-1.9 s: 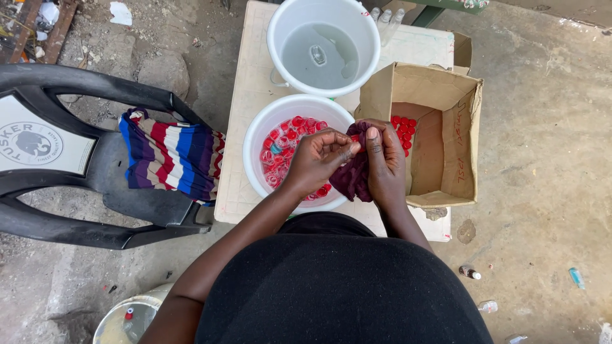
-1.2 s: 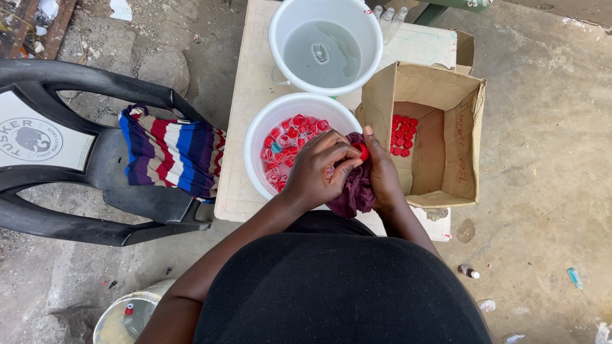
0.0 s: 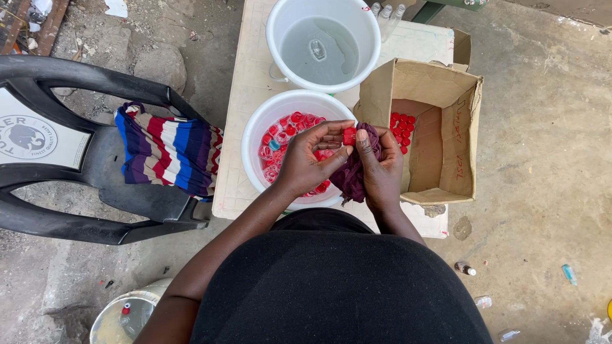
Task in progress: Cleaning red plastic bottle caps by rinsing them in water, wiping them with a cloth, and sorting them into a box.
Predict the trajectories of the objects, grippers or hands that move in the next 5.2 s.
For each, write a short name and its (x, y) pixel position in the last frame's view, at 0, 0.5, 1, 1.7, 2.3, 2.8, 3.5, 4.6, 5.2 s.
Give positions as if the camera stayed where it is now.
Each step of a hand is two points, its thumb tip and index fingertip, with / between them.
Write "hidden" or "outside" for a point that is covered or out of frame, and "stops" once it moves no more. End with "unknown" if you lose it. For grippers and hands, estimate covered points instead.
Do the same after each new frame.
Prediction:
purple cloth: (355, 170) (360, 153) (352, 159) (357, 162) (362, 177) (360, 175) (323, 150) (297, 158) (388, 125)
red bottle cap: (349, 137) (335, 130) (336, 142) (332, 135) (344, 135) (353, 139) (336, 173) (361, 148) hidden
left hand: (352, 150)/(351, 122) (336, 135)/(342, 122) (330, 141)/(336, 148) (329, 131)/(336, 132) (344, 147)/(350, 121) (343, 134)/(355, 135) (313, 125)/(314, 131) (280, 126)/(281, 128) (377, 110)/(384, 106)
right hand: (362, 132)/(361, 133) (350, 148)/(351, 133) (339, 157)/(340, 148) (343, 150)/(345, 139) (366, 141)/(361, 147) (350, 148)/(362, 128) (327, 184)/(341, 163) (359, 147)/(362, 151) (432, 101)/(381, 88)

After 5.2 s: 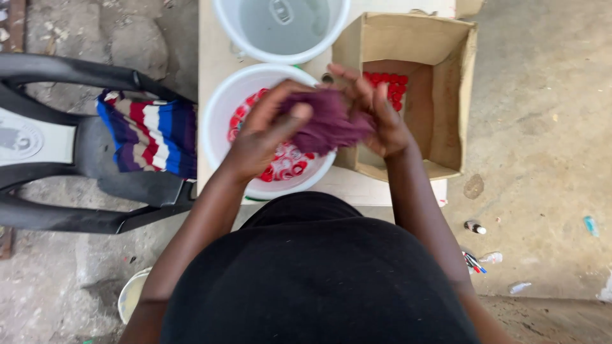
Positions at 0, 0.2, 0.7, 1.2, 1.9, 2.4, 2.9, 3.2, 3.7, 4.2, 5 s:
purple cloth: (327, 122) (314, 138) (401, 158) (351, 155) (310, 151) (299, 174) (292, 145) (295, 160) (295, 182) (287, 177) (297, 148)
red bottle cap: hidden hidden hidden (269, 131) (296, 148) (288, 141) (284, 143) (281, 144) (276, 147) (275, 140) (275, 142)
left hand: (309, 108)/(323, 97) (310, 122)/(310, 107) (277, 143)/(277, 137) (265, 131)/(272, 131) (299, 159)/(295, 135) (291, 150)/(287, 129) (281, 142)/(278, 117) (274, 138)/(277, 118) (280, 158)/(279, 140) (277, 147)/(278, 125) (276, 151)/(279, 131)
right hand: (384, 84)/(328, 69) (316, 137)/(305, 122) (436, 142)/(401, 123) (357, 141)/(358, 122) (311, 126)/(301, 121) (297, 134)/(286, 147) (285, 146)/(288, 130) (282, 156)/(288, 133) (286, 160)/(279, 151) (280, 165)/(274, 144) (286, 149)/(293, 113)

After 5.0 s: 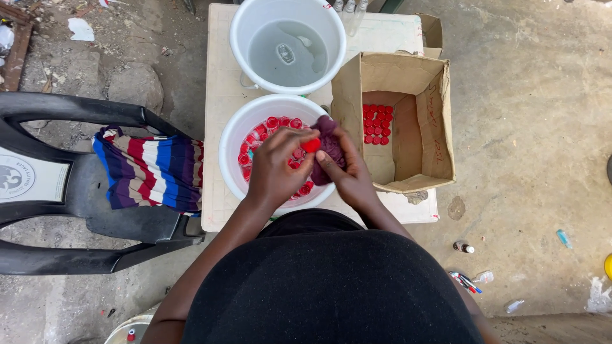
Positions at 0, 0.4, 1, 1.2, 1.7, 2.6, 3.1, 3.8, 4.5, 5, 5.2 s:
purple cloth: (328, 151) (332, 138) (331, 148) (320, 158) (308, 192) (289, 177) (280, 172) (292, 119) (365, 155) (361, 155) (321, 154)
red bottle cap: (311, 144) (303, 144) (308, 142) (310, 142) (319, 157) (364, 145) (356, 150) hidden hidden hidden hidden
left hand: (310, 153)/(317, 134) (304, 155)/(308, 129) (306, 143)/(307, 133) (302, 139)/(310, 136) (307, 146)/(320, 151) (281, 144)/(288, 156) (272, 136)/(278, 145) (264, 107)/(273, 96) (294, 178)/(290, 171) (282, 154)/(293, 154) (290, 158)/(297, 158)
right hand: (319, 152)/(323, 121) (334, 142)/(346, 118) (331, 142)/(334, 136) (328, 145)/(326, 139) (327, 160)/(325, 144) (360, 145)/(366, 141) (353, 144)/(361, 145) (369, 87)/(358, 88) (379, 139)/(369, 128) (376, 137)/(366, 126) (317, 160)/(321, 148)

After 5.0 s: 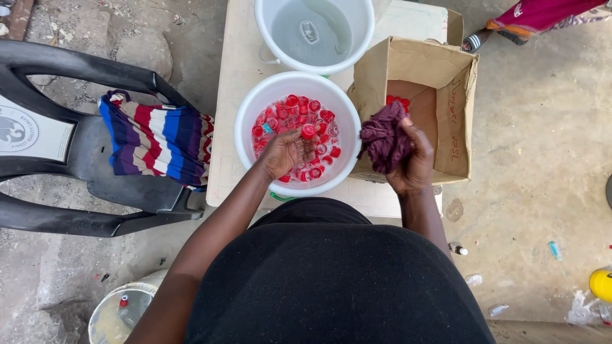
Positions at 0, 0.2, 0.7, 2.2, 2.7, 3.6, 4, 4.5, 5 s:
purple cloth: (385, 138) (343, 133) (323, 140) (336, 148) (344, 143) (334, 163) (343, 166) (345, 162) (357, 148)
red bottle cap: (308, 131) (315, 137) hidden (324, 152) (320, 124) (325, 128) (339, 129) (317, 98) (346, 119)
left hand: (301, 131)/(312, 132) (309, 135)/(316, 136) (307, 136)/(310, 134) (324, 158)/(327, 143) (318, 120)/(319, 119) (327, 137)/(324, 117) (340, 140)/(345, 116) (308, 103)/(325, 99) (336, 128)/(337, 100)
right hand: (404, 120)/(394, 108) (339, 139)/(344, 127) (311, 145)/(315, 130) (344, 123)/(343, 145) (332, 136)/(344, 119) (336, 149)/(326, 130) (349, 150)/(333, 125) (346, 140)/(345, 153) (338, 131)/(351, 107)

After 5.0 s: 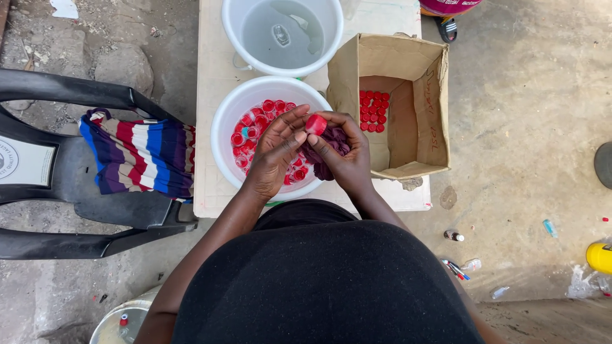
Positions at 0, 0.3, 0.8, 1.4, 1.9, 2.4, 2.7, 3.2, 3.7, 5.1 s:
purple cloth: (328, 152) (320, 153) (309, 149) (366, 137) (393, 153) (388, 152) (391, 135) (415, 113) (363, 130) (333, 139)
red bottle cap: (316, 124) (316, 120) (362, 115) (401, 89) hidden hidden hidden hidden hidden hidden
left hand: (306, 134)/(305, 106) (312, 142)/(320, 123) (303, 127)/(307, 130) (378, 135)/(366, 125) (388, 165)/(396, 144) (385, 163)/(391, 143) (395, 146)/(396, 123) (340, 125)/(336, 96) (287, 134)/(283, 124) (316, 142)/(316, 111)
right hand: (307, 137)/(319, 112) (317, 130)/(316, 113) (360, 124)/(360, 117) (398, 96)/(412, 88) (365, 129)/(368, 128) (365, 128)/(368, 130) (383, 83)/(378, 88) (435, 93)/(420, 81) (372, 126)/(365, 112) (321, 127)/(328, 131)

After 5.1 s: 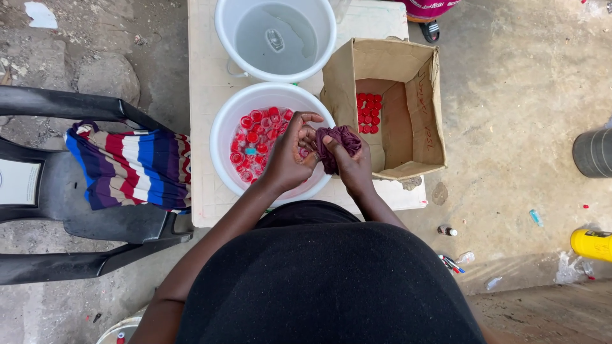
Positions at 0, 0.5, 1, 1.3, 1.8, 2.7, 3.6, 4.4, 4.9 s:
purple cloth: (337, 147) (338, 152) (344, 138) (330, 142) (341, 144) (338, 159) (341, 161) (378, 158) (382, 152)
red bottle cap: hidden (321, 136) (293, 119) (316, 116) (317, 121) (327, 137) (330, 138) (399, 93) (364, 138)
left hand: (320, 151)/(320, 121) (320, 142)/(322, 123) (283, 113)/(300, 111) (308, 121)/(308, 112) (315, 128)/(314, 110) (330, 148)/(335, 128) (318, 139)/(324, 123) (377, 165)/(384, 152) (378, 159)/(384, 144)
right hand: (325, 136)/(332, 140) (330, 135)/(329, 135) (339, 130)/(343, 120) (315, 142)/(324, 121) (337, 135)/(346, 119) (331, 145)/(330, 134) (325, 153)/(329, 130) (396, 99)/(397, 88) (360, 133)/(367, 138)

